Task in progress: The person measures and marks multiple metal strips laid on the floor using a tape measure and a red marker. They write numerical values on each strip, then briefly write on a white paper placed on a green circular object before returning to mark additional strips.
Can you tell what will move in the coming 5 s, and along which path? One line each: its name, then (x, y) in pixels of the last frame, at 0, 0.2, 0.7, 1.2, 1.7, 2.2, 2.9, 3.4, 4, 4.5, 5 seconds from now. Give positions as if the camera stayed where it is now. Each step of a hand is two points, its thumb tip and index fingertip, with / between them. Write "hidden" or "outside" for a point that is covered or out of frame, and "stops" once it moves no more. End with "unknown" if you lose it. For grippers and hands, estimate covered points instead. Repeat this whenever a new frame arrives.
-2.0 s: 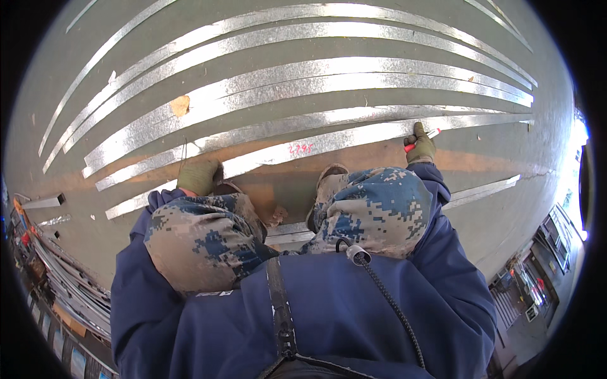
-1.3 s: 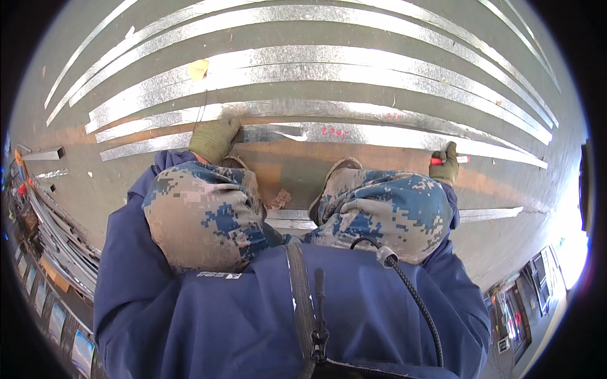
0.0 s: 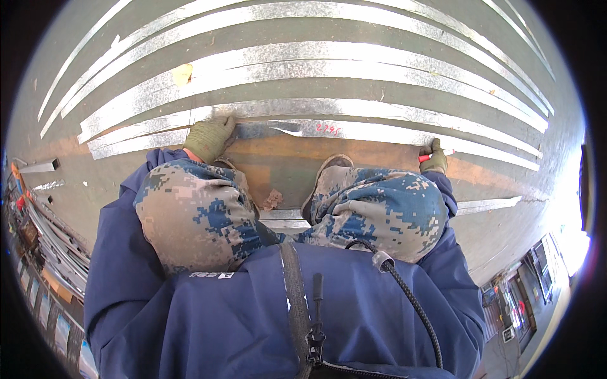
red and white marker: (436, 154) (437, 156) (439, 154) (427, 153) (430, 155) (453, 188) (323, 371) outside outside outside outside
red tape measure: hidden hidden hidden hidden hidden (172, 243) (239, 361) outside outside outside outside
left hand: (233, 137)/(230, 118) (233, 136)/(231, 118) (228, 140)/(235, 120) (236, 138)/(239, 100) (236, 135)/(235, 102) (184, 218)/(176, 202) (230, 345)/(213, 316) outside outside outside outside
right hand: (436, 137)/(435, 141) (437, 138)/(437, 141) (435, 137)/(434, 141) (417, 142)/(416, 144) (418, 148)/(419, 147) (437, 181)/(434, 182) outside/(299, 367) outside outside outside outside

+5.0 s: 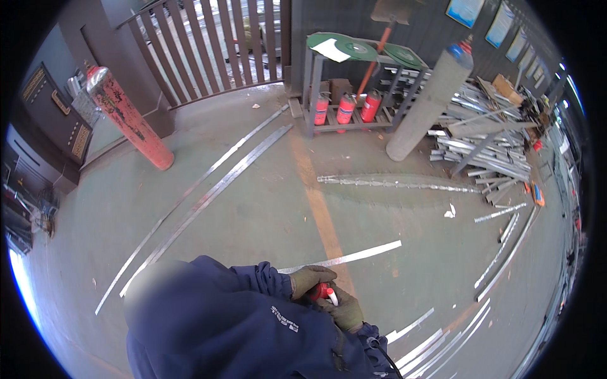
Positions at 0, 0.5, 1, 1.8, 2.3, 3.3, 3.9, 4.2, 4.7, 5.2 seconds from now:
red and white marker: (332, 297) (315, 233) (335, 166) (343, 142) (337, 132) (336, 137) (318, 143) (320, 146) (333, 190) (338, 250)
red tape measure: (319, 292) (302, 234) (323, 168) (335, 119) (327, 109) (329, 116) (320, 119) (324, 124) (343, 170) (357, 235)
left hand: (333, 276)/(335, 276) (308, 216)/(312, 215) (326, 150)/(328, 154) (343, 117)/(346, 125) (336, 107)/(335, 115) (336, 114)/(337, 123) (325, 123)/(327, 132) (327, 131)/(328, 139) (343, 182)/(343, 188) (352, 249)/(349, 251)
right hand: (317, 302)/(328, 282) (304, 239)/(307, 225) (328, 172)/(325, 161) (334, 135)/(340, 144) (329, 126)/(336, 134) (328, 131)/(335, 139) (315, 140)/(324, 138) (315, 145)/(322, 144) (329, 185)/(334, 185) (337, 243)/(347, 250)

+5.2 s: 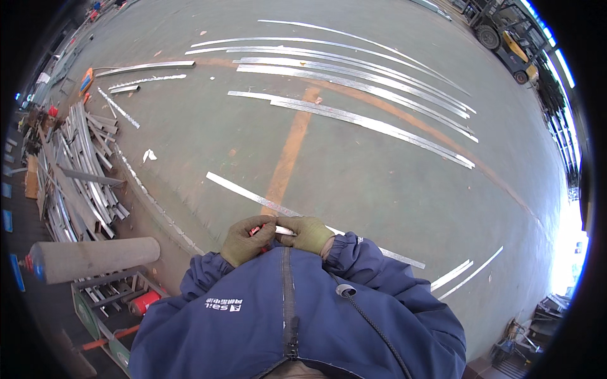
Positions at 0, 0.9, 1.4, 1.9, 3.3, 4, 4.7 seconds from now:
red and white marker: (284, 230) (304, 124) (331, 90) (358, 69) (339, 98) (341, 97) (362, 85)
red tape measure: (258, 233) (280, 116) (315, 78) (344, 63) (352, 67) (353, 72) (347, 78)
left hand: (273, 226)/(275, 223) (294, 110)/(297, 117) (327, 77)/(327, 83) (355, 62)/(353, 67) (358, 68)/(359, 65) (360, 71)/(360, 73) (356, 74)/(356, 78)
right hand: (280, 238)/(274, 223) (298, 125)/(296, 120) (327, 90)/(323, 89) (356, 66)/(351, 70) (337, 98)/(336, 103) (339, 96)/(338, 100) (367, 77)/(359, 79)

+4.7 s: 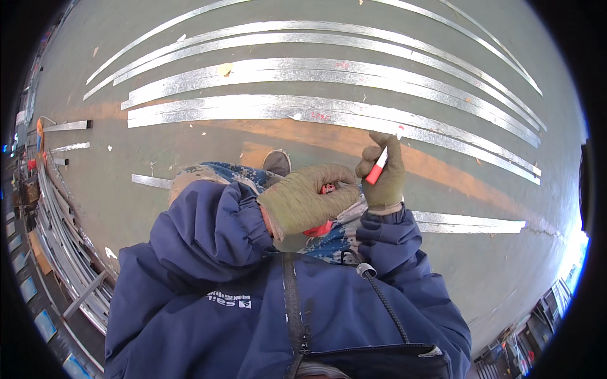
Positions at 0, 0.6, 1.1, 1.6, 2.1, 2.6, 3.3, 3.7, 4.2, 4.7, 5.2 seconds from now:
red and white marker: (377, 166) (357, 182) (362, 185) (364, 185) (367, 186) (373, 186) (370, 187) (365, 188) (332, 143) (321, 132) (324, 129)
left hand: (357, 197)/(355, 190) (358, 199)/(347, 180) (366, 213)/(359, 185) (360, 210)/(361, 184) (360, 212)/(362, 188) (356, 215)/(349, 199) (353, 214)/(347, 203) (362, 215)/(365, 188) (359, 216)/(347, 185) (356, 231)/(344, 196) (352, 235)/(343, 199)
right hand: (396, 138)/(371, 134) (334, 196)/(327, 170) (341, 190)/(335, 171) (342, 189)/(337, 171) (346, 189)/(341, 171) (353, 188)/(349, 171) (349, 192)/(345, 174) (344, 193)/(340, 176) (324, 144)/(319, 149) (315, 137)/(317, 139) (317, 133)/(319, 138)

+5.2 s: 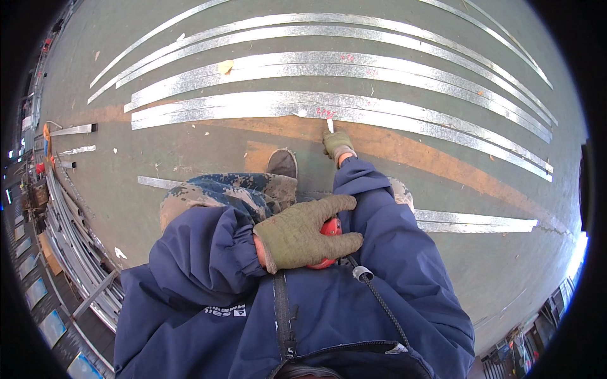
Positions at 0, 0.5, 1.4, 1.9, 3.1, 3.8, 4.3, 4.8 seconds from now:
red tape measure: (327, 238) (326, 238) (327, 237) (329, 237) (345, 248) (327, 242) (318, 237) (318, 237)
left hand: (356, 244)/(347, 204) (356, 246)/(347, 206) (357, 246)/(347, 207) (357, 246)/(348, 207) (368, 240)/(359, 205) (354, 247)/(351, 211) (345, 236)/(340, 211) (345, 236)/(340, 209)

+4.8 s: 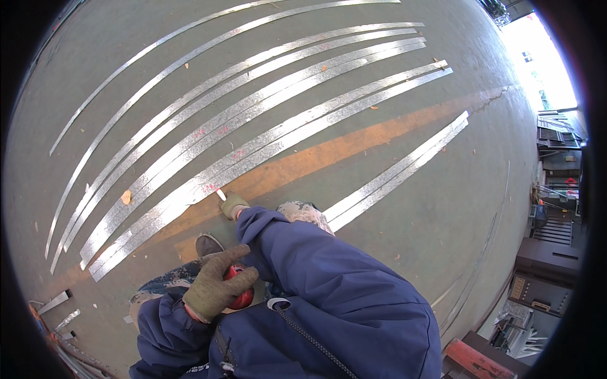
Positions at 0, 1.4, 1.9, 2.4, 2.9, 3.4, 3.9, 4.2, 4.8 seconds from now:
red and white marker: (221, 194) (221, 197) (242, 180) (235, 187) stops
red tape measure: (239, 286) (238, 290) (259, 273) (268, 277) (271, 273) (273, 275) (271, 280) (269, 281) (259, 278)
left hand: (252, 275)/(247, 256) (253, 282)/(245, 257) (266, 272)/(257, 247) (269, 266)/(260, 241) (273, 263)/(262, 238) (273, 262)/(263, 238) (269, 266)/(266, 243) (268, 267)/(264, 244) (265, 270)/(258, 247)
right hand: (218, 201)/(225, 197) (219, 204)/(226, 198) (236, 197)/(238, 197) (229, 194)/(235, 194) (232, 194)/(236, 193) (230, 194)/(234, 193) (228, 197)/(233, 197) (229, 196)/(232, 192) (232, 198)/(236, 198)

